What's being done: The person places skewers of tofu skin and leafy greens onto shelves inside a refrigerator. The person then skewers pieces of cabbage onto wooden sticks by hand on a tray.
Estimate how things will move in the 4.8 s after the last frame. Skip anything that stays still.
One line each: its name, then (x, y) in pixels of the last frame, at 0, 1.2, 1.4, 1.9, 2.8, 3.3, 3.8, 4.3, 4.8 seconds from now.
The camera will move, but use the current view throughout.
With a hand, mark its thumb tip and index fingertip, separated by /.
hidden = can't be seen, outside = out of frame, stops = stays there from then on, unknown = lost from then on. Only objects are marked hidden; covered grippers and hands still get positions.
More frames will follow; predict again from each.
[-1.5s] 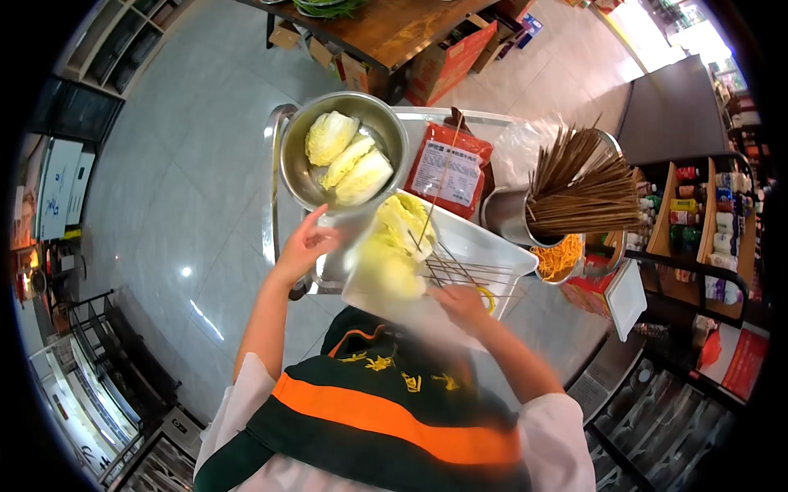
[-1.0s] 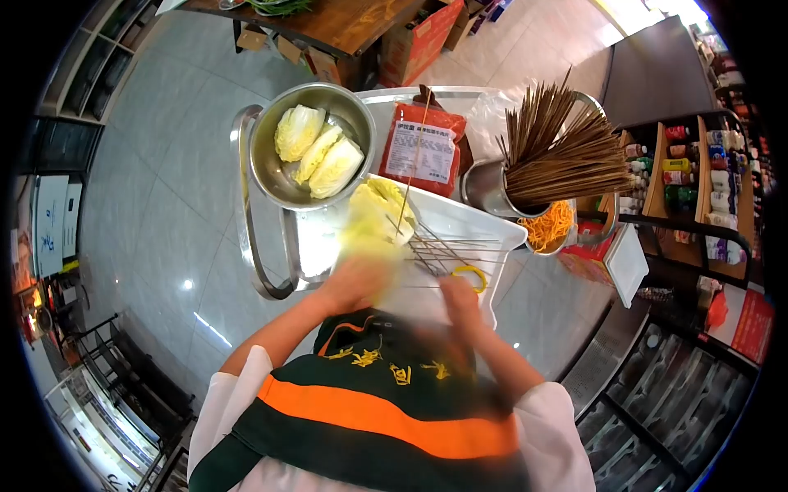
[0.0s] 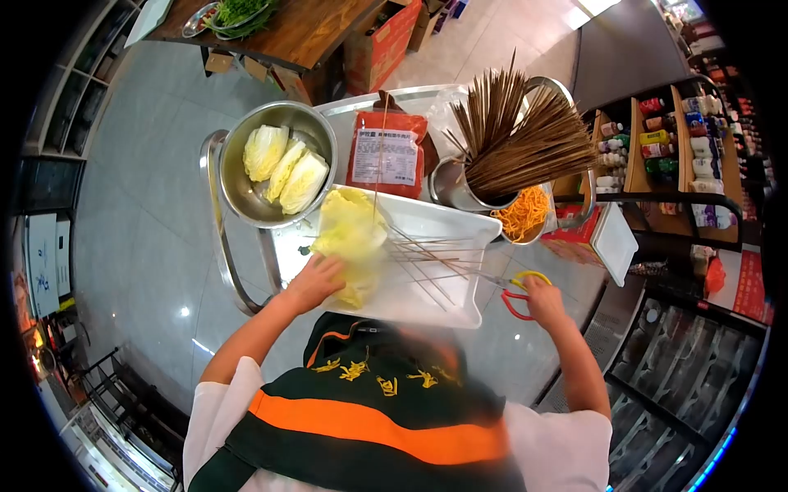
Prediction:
red and yellow scissors: (513, 288) (435, 191) (446, 164) stops
single wooden skewer: (380, 160) (366, 130) (316, 118) (278, 162) (210, 266) stops
left hand: (332, 287)/(340, 285) (356, 168)/(365, 159) (311, 195)/(317, 175) (224, 244)/(225, 232) (210, 261)/(211, 252) stops
right hand: (525, 293)/(524, 285) (435, 206)/(445, 193) (442, 173)/(453, 164) (404, 233)/(401, 214) (416, 244)/(416, 241) (418, 227)/(415, 227) (401, 244)/(398, 238) (402, 247)/(402, 244) (416, 249)/(414, 243)

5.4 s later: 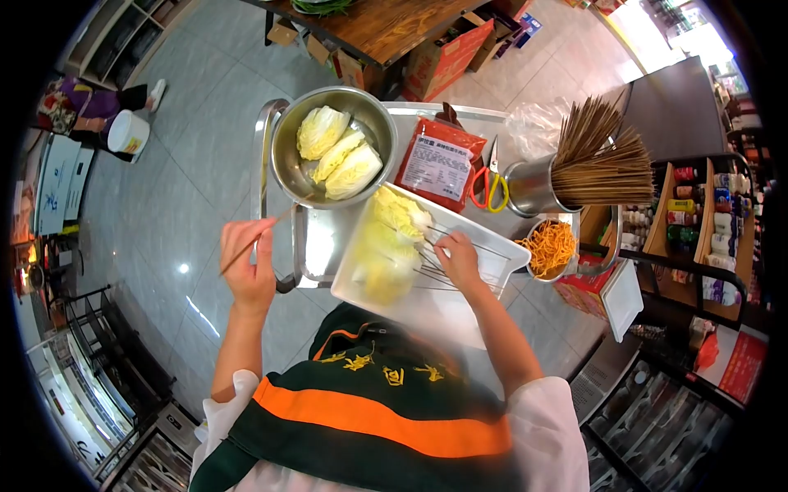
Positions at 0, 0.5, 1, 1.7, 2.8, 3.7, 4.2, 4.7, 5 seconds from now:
single wooden skewer: (256, 237) hidden hidden hidden (309, 255) (316, 244) (313, 233) (324, 230) (355, 192)
single wooden skewer: hidden (455, 243) (463, 239) (340, 154) hidden (301, 260) hidden hidden hidden
pale cabbage leaf: hidden hidden hidden (358, 175) (355, 155) (353, 167) (346, 173) (344, 177) (369, 157)
left hand: (266, 230)/(269, 224) (311, 237)/(317, 226) (372, 226)/(375, 209) (280, 236)/(294, 231) (299, 291)/(303, 283) (304, 285)/(311, 282) (299, 283)/(299, 274) (307, 278)/(306, 270) (294, 273)/(295, 261)
right hand: (439, 249)/(440, 243) (451, 249)/(452, 247) (486, 254)/(487, 253) (346, 133)/(351, 130) (341, 175)/(346, 161) (334, 191)/(340, 174) (334, 167)/(333, 163) (336, 177)/(332, 175) (358, 160)/(353, 161)

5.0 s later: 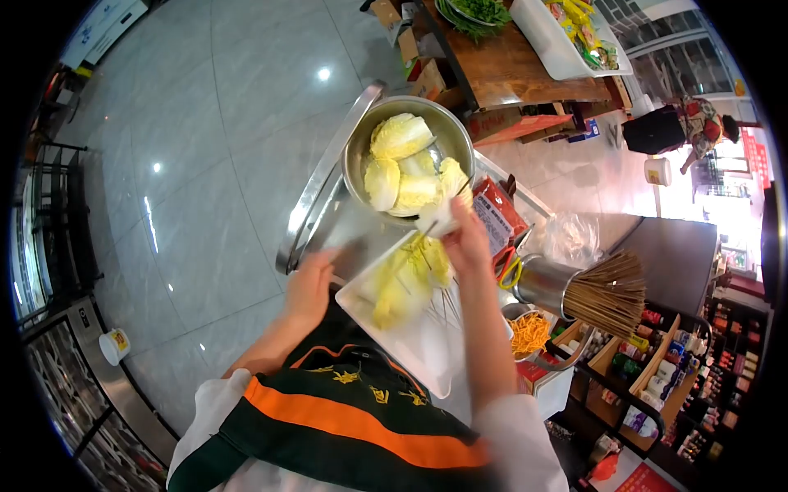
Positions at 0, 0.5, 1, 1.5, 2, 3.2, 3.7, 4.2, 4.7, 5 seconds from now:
single wooden skewer: (431, 228) (428, 267) hidden hidden hidden hidden hidden hidden hidden hidden
single wooden skewer: hidden hidden hidden hidden (385, 253) (386, 229) (386, 228) (394, 223) (401, 220) (402, 217)
pale cabbage leaf: (448, 197) (429, 250) hidden hidden hidden hidden hidden hidden hidden hidden
broad cabbage leaf: (382, 183) (382, 183) (381, 175) (422, 172) (425, 185) (408, 187) (404, 190) (421, 179) (439, 170) (444, 163)
left hand: (328, 271)/(332, 258) (301, 266)/(306, 251) (318, 262)/(326, 254) (337, 250)/(347, 244) (371, 264)/(374, 271) (374, 251)/(375, 257) (376, 253)/(375, 254) (374, 257)/(375, 258) (371, 263)/(370, 263) (373, 257)/(372, 256)
right hand: (453, 203)/(443, 198) (418, 285)/(432, 286) (387, 208)/(381, 193) (435, 197)/(437, 195) (415, 221)/(421, 213) (406, 194)/(409, 186) (415, 193)/(412, 189) (430, 181)/(432, 171) (448, 174)/(449, 164) (443, 177)/(448, 160)

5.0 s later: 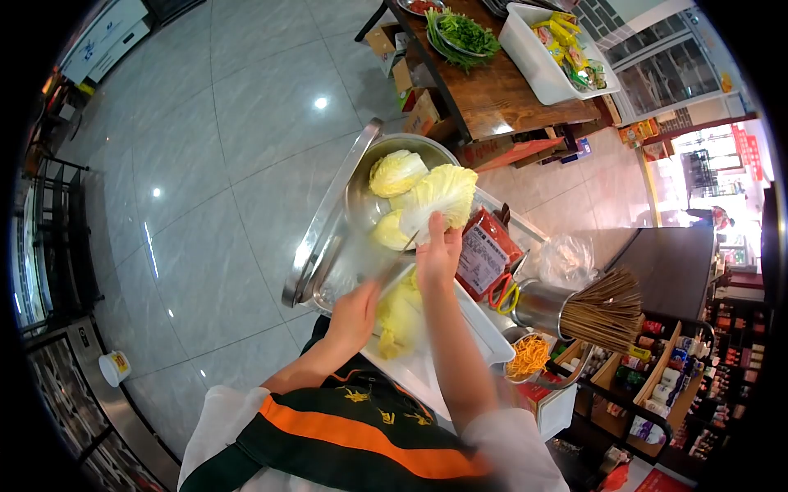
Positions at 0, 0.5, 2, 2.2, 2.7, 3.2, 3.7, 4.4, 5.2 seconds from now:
single wooden skewer: (401, 253) (401, 255) (461, 308) (438, 324) hidden hidden hidden hidden hidden
broad cabbage leaf: (440, 202) (427, 214) (435, 267) (431, 287) (446, 291) (446, 291) hidden hidden hidden
bunch of wooden skewers: hidden hidden hidden hidden hidden (609, 286) (676, 325) (347, 264) (331, 255)
left hand: (375, 291)/(375, 290) (383, 287)/(383, 286) (338, 290)/(339, 269) (337, 306)/(338, 286) (354, 318)/(361, 299) (372, 308)/(382, 289) (441, 312)/(453, 280) (335, 300)/(341, 297) (321, 299)/(326, 292)
right hand: (439, 215)/(443, 198) (425, 231)/(430, 214) (449, 273)/(441, 268) (410, 332)/(419, 334) (480, 327)/(493, 322) (593, 284)/(600, 285) (700, 320)/(688, 318) (405, 207)/(411, 215) (400, 181)/(409, 160)

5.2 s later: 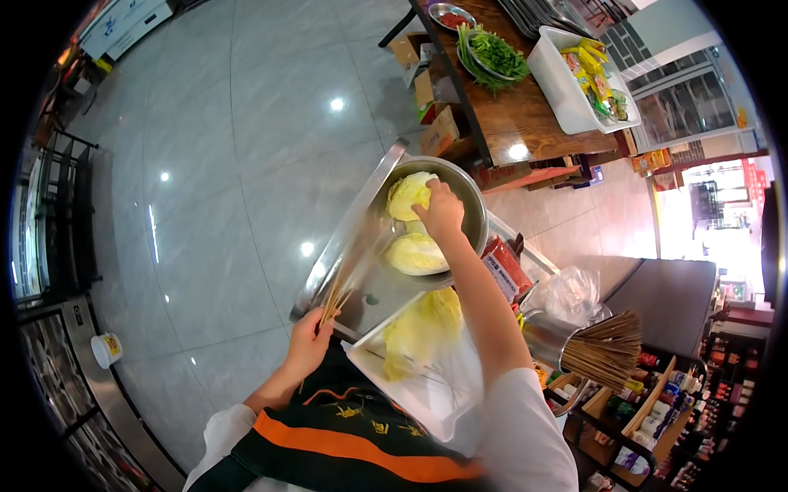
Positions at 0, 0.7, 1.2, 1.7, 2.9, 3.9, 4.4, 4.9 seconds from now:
bunch of wooden skewers: (345, 278) (363, 281) (365, 287) (369, 288) (374, 279) (367, 266) (369, 268) (368, 277)
small cabbage leaf: (411, 194) (438, 217) (453, 222) (448, 233) (425, 234) (381, 243) (374, 242) (376, 247)
large cabbage leaf: hidden (414, 196) (414, 196) (414, 196) (414, 196) (416, 196) (442, 227) (433, 228)
left hand: (330, 322)/(336, 315) (343, 320)/(348, 313) (347, 329)/(348, 323) (357, 328)/(359, 322) (353, 321)/(349, 319) (349, 310)/(350, 302) (349, 315)/(349, 305) (349, 321)/(350, 311)
right hand: (420, 206)/(431, 184) (441, 221)/(446, 208) (444, 228)/(452, 214) (440, 237)/(444, 223) (440, 235)/(432, 230) (433, 215)/(429, 206) (454, 236)/(455, 222) (424, 247)/(434, 226)

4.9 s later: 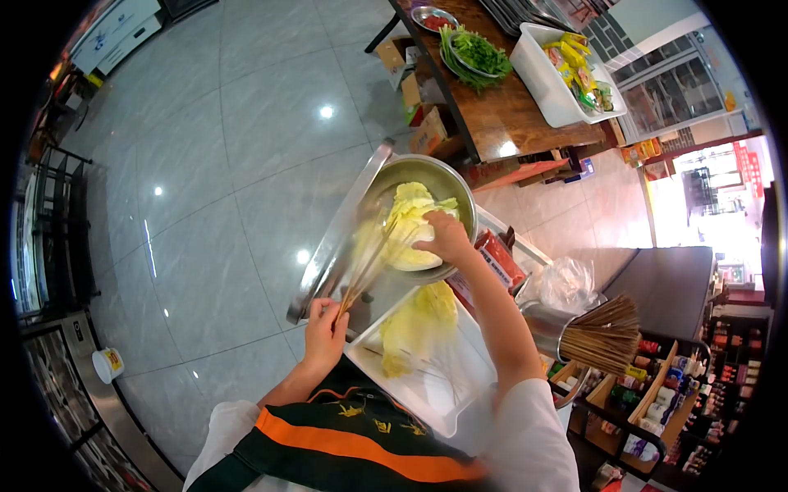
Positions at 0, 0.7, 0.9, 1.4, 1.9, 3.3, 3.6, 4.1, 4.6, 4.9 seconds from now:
bunch of wooden skewers: (362, 273) (367, 275) (371, 277) (371, 278) (381, 274) (374, 261) (379, 257) (402, 291) (393, 315) (346, 365)
small cabbage leaf: (368, 244) (364, 244) (370, 242) (374, 247) hidden hidden hidden hidden (376, 253) (361, 291)
large cabbage leaf: (424, 223) (430, 224) (438, 219) (449, 219) (437, 230) (407, 234) (408, 221) (456, 230) (568, 255) (447, 334)
left hand: (346, 316)/(346, 307) (349, 320)/(347, 314) (350, 320)/(348, 316) (349, 320)/(350, 314) (363, 316)/(366, 310) (362, 298)/(361, 295) (371, 298)/(373, 293) (395, 309)/(397, 307) (376, 337)/(380, 331) (363, 382)/(369, 376)
right hand: (416, 242)/(424, 222) (438, 232)/(431, 225) (440, 233)/(437, 220) (446, 239)/(447, 220) (436, 249)/(438, 232) (431, 227)/(414, 223) (390, 272)/(390, 263) (421, 276)/(417, 273) (511, 301)/(506, 295) (472, 368)/(471, 365)

